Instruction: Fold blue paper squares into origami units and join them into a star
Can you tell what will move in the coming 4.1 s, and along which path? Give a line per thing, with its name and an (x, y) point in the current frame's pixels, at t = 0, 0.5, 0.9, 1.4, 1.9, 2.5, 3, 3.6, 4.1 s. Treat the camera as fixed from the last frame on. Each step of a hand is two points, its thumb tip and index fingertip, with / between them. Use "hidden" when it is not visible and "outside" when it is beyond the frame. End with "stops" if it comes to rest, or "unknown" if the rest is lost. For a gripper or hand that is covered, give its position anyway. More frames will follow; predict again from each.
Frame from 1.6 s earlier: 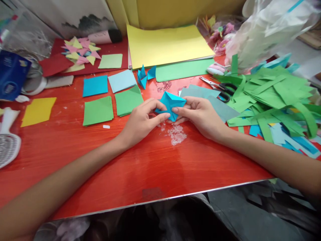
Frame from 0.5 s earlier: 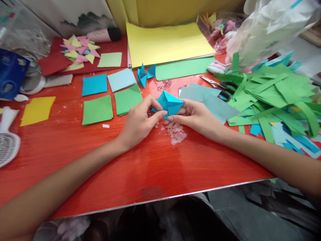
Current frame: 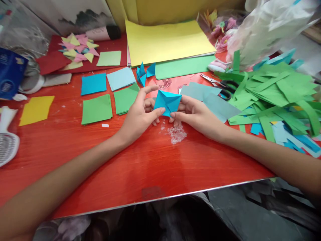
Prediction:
bright blue origami unit: (168, 103) (166, 107) (168, 108) (170, 108) (164, 104) (169, 112) (167, 111) (167, 110) (169, 104)
left hand: (167, 110)/(161, 88) (165, 106)/(164, 105) (169, 111)/(165, 107) (162, 105)/(165, 106) (159, 105)/(158, 94) (166, 110)/(165, 108) (166, 110)/(163, 109) (166, 109)/(159, 115) (162, 107)/(164, 102)
right hand: (169, 115)/(166, 108) (172, 108)/(168, 107) (170, 109)/(172, 114) (179, 104)/(174, 104) (175, 110)/(168, 108) (170, 109)/(175, 110) (173, 106)/(174, 109) (171, 107)/(173, 112) (175, 103)/(176, 99)

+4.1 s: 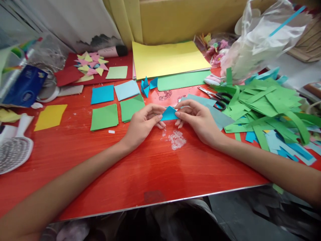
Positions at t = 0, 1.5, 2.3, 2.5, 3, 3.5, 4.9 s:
bright blue origami unit: (170, 114) (168, 114) (169, 117) (168, 117) (168, 118) (169, 122) (170, 121)
left hand: (164, 116)/(165, 111) (163, 116)/(167, 117) (169, 119)/(165, 117) (168, 118)/(164, 117) (166, 118)/(162, 115) (168, 122)/(168, 111) (178, 129)/(182, 115)
right hand: (175, 113)/(176, 109) (175, 115)/(173, 114) (171, 116)/(173, 115) (170, 116)/(171, 120) (168, 120)/(172, 123) (169, 121)/(172, 124) (170, 121)/(173, 128)

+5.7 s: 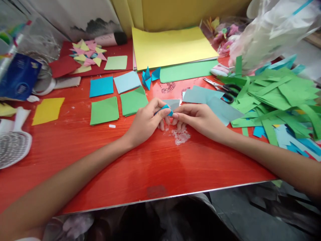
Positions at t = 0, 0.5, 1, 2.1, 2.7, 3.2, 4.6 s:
bright blue origami unit: (167, 110) (171, 119) (171, 114) (168, 113) (156, 86) (161, 84) (161, 84)
pale blue creased paper square: (171, 104) (171, 104) (171, 104) (171, 104) (171, 104) (169, 94) (173, 112)
left hand: (172, 110)/(167, 114) (173, 114)/(165, 121) (172, 112)/(169, 117) (171, 114)/(171, 110) (157, 80)/(158, 78) (168, 113)/(167, 113) (166, 103)/(161, 102)
right hand: (172, 116)/(173, 122) (172, 121)/(174, 126) (173, 120)/(179, 124) (170, 121)/(182, 126) (174, 126)/(173, 134) (179, 104)/(167, 106) (177, 110)/(170, 102)

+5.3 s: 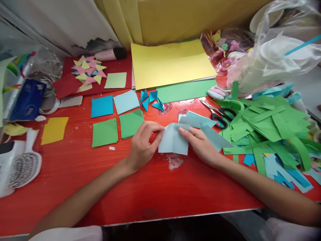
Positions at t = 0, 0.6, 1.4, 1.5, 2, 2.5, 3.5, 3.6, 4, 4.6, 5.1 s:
pale blue creased paper square: (174, 139) (175, 145) (177, 145) (177, 145) (182, 146) (176, 146) (171, 147) (173, 144) (173, 139) (171, 146) (172, 148)
left hand: (161, 133)/(164, 131) (166, 147)/(174, 149) (168, 147)/(174, 147) (168, 147)/(174, 147) (169, 149)/(175, 150) (168, 141)/(173, 132) (166, 138)/(166, 127) (167, 138)/(167, 126) (167, 137)/(166, 125) (166, 136)/(163, 139) (164, 135)/(160, 142)
right hand: (178, 128)/(175, 139) (176, 133)/(170, 137) (175, 134)/(169, 138) (175, 134)/(171, 139) (173, 138)/(174, 141) (172, 138)/(171, 136) (168, 145)/(164, 127) (170, 142)/(167, 127) (171, 138)/(171, 126) (173, 137)/(167, 135) (177, 136)/(166, 130)

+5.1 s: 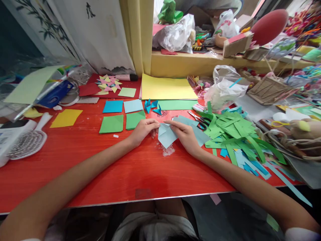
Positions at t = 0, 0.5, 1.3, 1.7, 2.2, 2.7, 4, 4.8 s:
pale blue creased paper square: (167, 135) (167, 136) (163, 124) (169, 115) (172, 118) (167, 119) (167, 123) (162, 120)
left hand: (162, 124)/(158, 130) (162, 123)/(160, 129) (157, 116)/(154, 123) (160, 119)/(157, 123) (165, 127)/(163, 123) (165, 126)/(162, 128) (166, 130)/(162, 129) (163, 126)/(159, 111)
right hand: (171, 125)/(163, 122) (172, 127)/(163, 125) (161, 136)/(161, 136) (181, 113)/(172, 121) (169, 123)/(168, 127) (168, 125)/(170, 131) (162, 135)/(164, 136) (169, 123)/(172, 131)

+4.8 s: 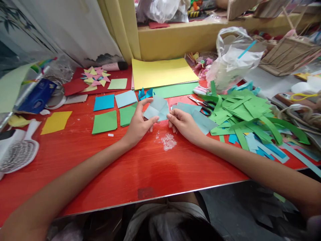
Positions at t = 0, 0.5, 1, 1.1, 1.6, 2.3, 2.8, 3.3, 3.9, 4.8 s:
pale blue creased paper square: (157, 110) (156, 131) (161, 132) (160, 131) (162, 124) (161, 127) (165, 121) (165, 122) (163, 124) (160, 129)
left hand: (160, 118)/(154, 101) (162, 120)/(160, 122) (162, 117)/(150, 125) (161, 116)/(148, 125) (160, 116)/(157, 119) (157, 114)/(154, 119) (160, 116)/(156, 121) (160, 116)/(154, 126) (159, 116)/(157, 123) (160, 116)/(157, 122)
right hand: (166, 114)/(171, 122) (162, 124)/(169, 131) (163, 116)/(172, 124) (163, 116)/(172, 124) (163, 116)/(170, 125) (163, 118)/(170, 125) (166, 114)/(177, 122) (170, 114)/(162, 111) (168, 118)/(158, 117) (162, 126)/(159, 126)

